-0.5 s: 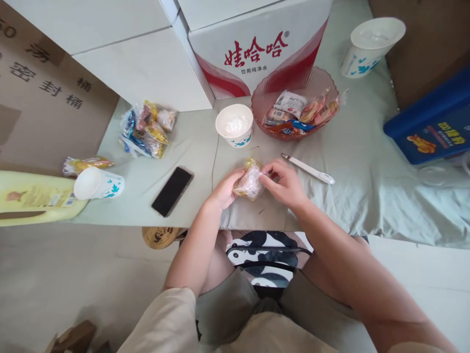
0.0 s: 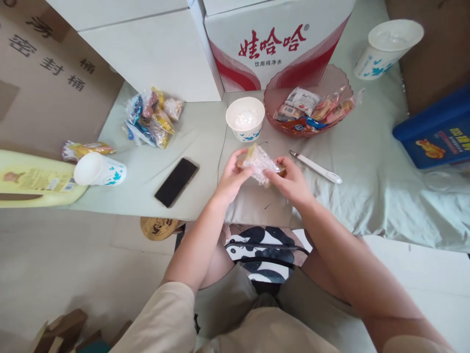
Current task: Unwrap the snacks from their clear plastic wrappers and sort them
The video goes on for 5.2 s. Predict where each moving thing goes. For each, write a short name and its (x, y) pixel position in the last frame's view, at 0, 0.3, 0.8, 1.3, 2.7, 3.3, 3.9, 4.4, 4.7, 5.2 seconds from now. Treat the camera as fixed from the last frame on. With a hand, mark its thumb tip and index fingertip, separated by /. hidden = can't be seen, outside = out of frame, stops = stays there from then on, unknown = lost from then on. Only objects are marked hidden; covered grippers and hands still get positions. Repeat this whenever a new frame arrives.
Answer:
yellow snack packet: (257, 163) (243, 155) (251, 157) (256, 172) (265, 176) (260, 182) (300, 97) (291, 105) stops
clear plastic wrapper: (259, 164) (247, 153) (256, 157) (256, 173) (259, 187) (259, 206) (250, 204) (249, 198) (248, 193) (254, 192)
white utility knife: (316, 168) (310, 162) (277, 168) (302, 162) (306, 166) stops
left hand: (258, 169)/(249, 151) (249, 159)/(227, 143) (259, 166)/(242, 151) (253, 170)/(247, 158) (234, 194)/(235, 197) (239, 180)/(240, 181) (230, 170)/(232, 175) (204, 159)/(204, 156) (249, 229)/(262, 217) (220, 200)/(227, 195)
right hand: (263, 171)/(268, 166) (297, 164)/(298, 156) (280, 173)/(271, 173) (305, 164)/(300, 156) (285, 198)/(283, 196) (269, 193)/(259, 178) (291, 144)/(286, 129) (285, 226)/(267, 206) (282, 218)/(269, 210) (306, 198)/(302, 199)

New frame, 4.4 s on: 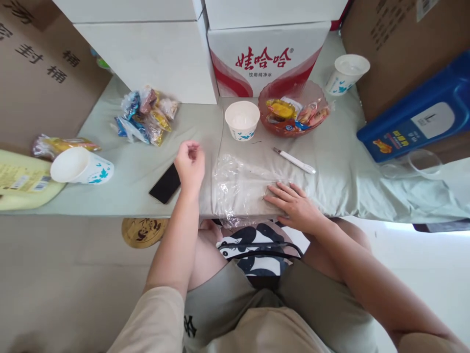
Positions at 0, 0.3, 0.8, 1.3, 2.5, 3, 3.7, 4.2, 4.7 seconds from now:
clear plastic wrapper: (248, 190) (248, 183) (257, 177) (259, 185) (254, 190) (255, 198) (255, 176) (253, 174) (250, 174)
left hand: (206, 154)/(206, 151) (249, 218)/(260, 206) (222, 192)/(227, 188) (225, 172)/(222, 174) (231, 171)/(235, 163) (240, 181)/(247, 163) (247, 165)/(248, 166) (247, 166)/(249, 163) (246, 161)/(248, 158)
right hand: (280, 215)/(264, 197) (278, 206)/(266, 201) (299, 184)/(295, 186) unknown

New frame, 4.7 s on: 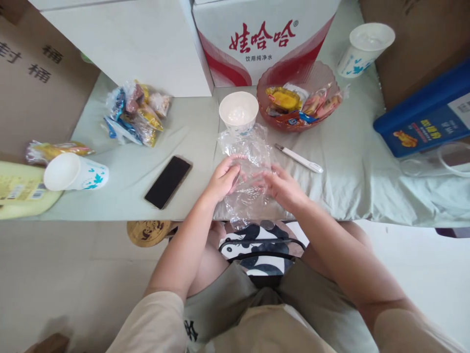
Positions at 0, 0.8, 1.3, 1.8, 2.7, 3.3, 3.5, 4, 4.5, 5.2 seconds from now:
clear plastic wrapper: (248, 176) (242, 162) (256, 173) (256, 172) (253, 174) (251, 182) (264, 174) (260, 162) (261, 166) (264, 171)
left hand: (244, 162)/(246, 158) (233, 152)/(229, 143) (243, 158)/(247, 161) (244, 169)/(240, 151) (245, 171)/(241, 170) (248, 176)/(238, 148) (252, 176)/(250, 171) (241, 162)/(239, 160) (238, 157)/(230, 154) (250, 168)/(258, 165)
right hand: (261, 171)/(261, 168) (270, 168)/(275, 158) (265, 178)/(261, 172) (269, 173)/(265, 168) (271, 174)/(270, 164) (262, 178)/(264, 158) (278, 162)/(282, 143) (272, 163)/(275, 163) unknown

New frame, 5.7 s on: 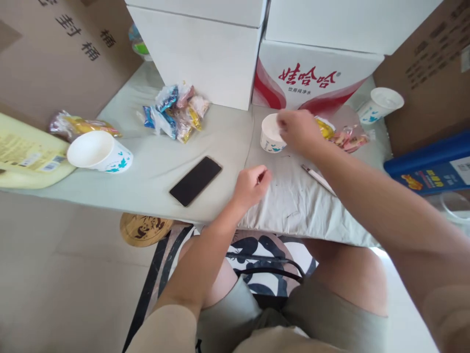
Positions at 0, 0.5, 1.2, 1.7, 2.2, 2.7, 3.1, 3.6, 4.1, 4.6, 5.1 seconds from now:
yellow snack packet: (192, 118) (192, 118) (204, 119) (269, 164) (291, 191) (284, 182) (275, 169) (274, 166) (271, 164) (283, 186) (275, 186)
clear plastic wrapper: (192, 118) (192, 118) (201, 120) (269, 164) (294, 190) (287, 182) (279, 169) (279, 166) (275, 164) (283, 180) (275, 181)
white utility knife: (319, 179) (319, 179) (319, 179) (319, 179) (319, 179) (319, 179) (318, 178) (301, 180) (314, 179) (322, 177) (322, 177)
left hand: (270, 174)/(265, 184) (262, 186)/(251, 196) (263, 184)/(254, 195) (276, 171)/(271, 162) (293, 184)/(293, 183) (289, 174)/(286, 173) (284, 170)/(271, 161) (285, 175)/(274, 154) (279, 165)/(261, 156) (281, 172)/(276, 170) (257, 173)/(256, 167)

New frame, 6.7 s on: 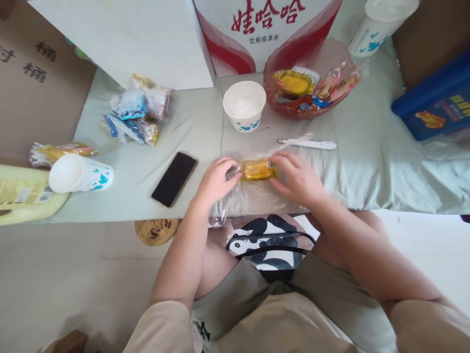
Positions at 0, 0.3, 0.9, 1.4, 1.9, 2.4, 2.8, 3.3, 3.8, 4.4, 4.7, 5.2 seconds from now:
yellow snack packet: (258, 171) (265, 168) (318, 71) stops
clear plastic wrapper: (250, 186) (258, 182) (255, 176) (260, 168) (269, 160) (266, 162) (265, 166) (265, 172) (262, 177) (271, 190) (274, 167) (273, 160)
left hand: (241, 175)/(238, 169) (229, 151)/(226, 158) (226, 148)/(226, 154) (246, 180)/(247, 178) (247, 190)/(253, 184) (218, 161)/(218, 162) (223, 159)/(216, 150) (225, 176)/(222, 174) (222, 180)/(221, 168) (249, 176)/(255, 162) (244, 148)/(245, 146) (256, 154)/(253, 154)
right hand: (273, 177)/(268, 157) (271, 180)/(267, 160) (343, 73)/(344, 48) (272, 209)/(262, 181) (300, 174)/(294, 167) (317, 151)/(312, 154) (318, 148)/(311, 151) (310, 150)/(304, 147) (306, 157)/(305, 140) (278, 190)/(275, 163) (282, 161)/(285, 164) (289, 155)/(285, 156)

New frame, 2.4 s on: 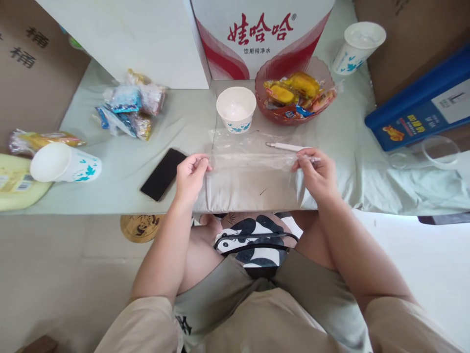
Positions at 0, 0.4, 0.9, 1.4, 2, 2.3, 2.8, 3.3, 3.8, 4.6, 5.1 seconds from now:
clear plastic wrapper: (253, 162) (252, 166) (253, 172) (250, 177) (257, 189) (260, 167) (260, 160) (259, 170) (258, 164) (255, 165) (258, 161)
left hand: (209, 159)/(209, 159) (213, 157)/(207, 148) (215, 173)/(211, 171) (213, 178)/(212, 166) (237, 175)/(243, 161) (233, 148)/(235, 147) (244, 154)/(242, 154) (243, 149)/(240, 163) (250, 159)/(244, 152) (244, 162)/(239, 164) (257, 170)/(254, 157)
right hand: (298, 154)/(295, 157) (300, 152)/(295, 155) (294, 154)/(289, 151) (291, 160)/(291, 145) (263, 188)/(262, 164) (267, 162)/(271, 165) (274, 157)/(271, 158) (276, 154)/(274, 159) (269, 157)/(276, 138) (272, 157)/(271, 158) (262, 166)/(265, 167)

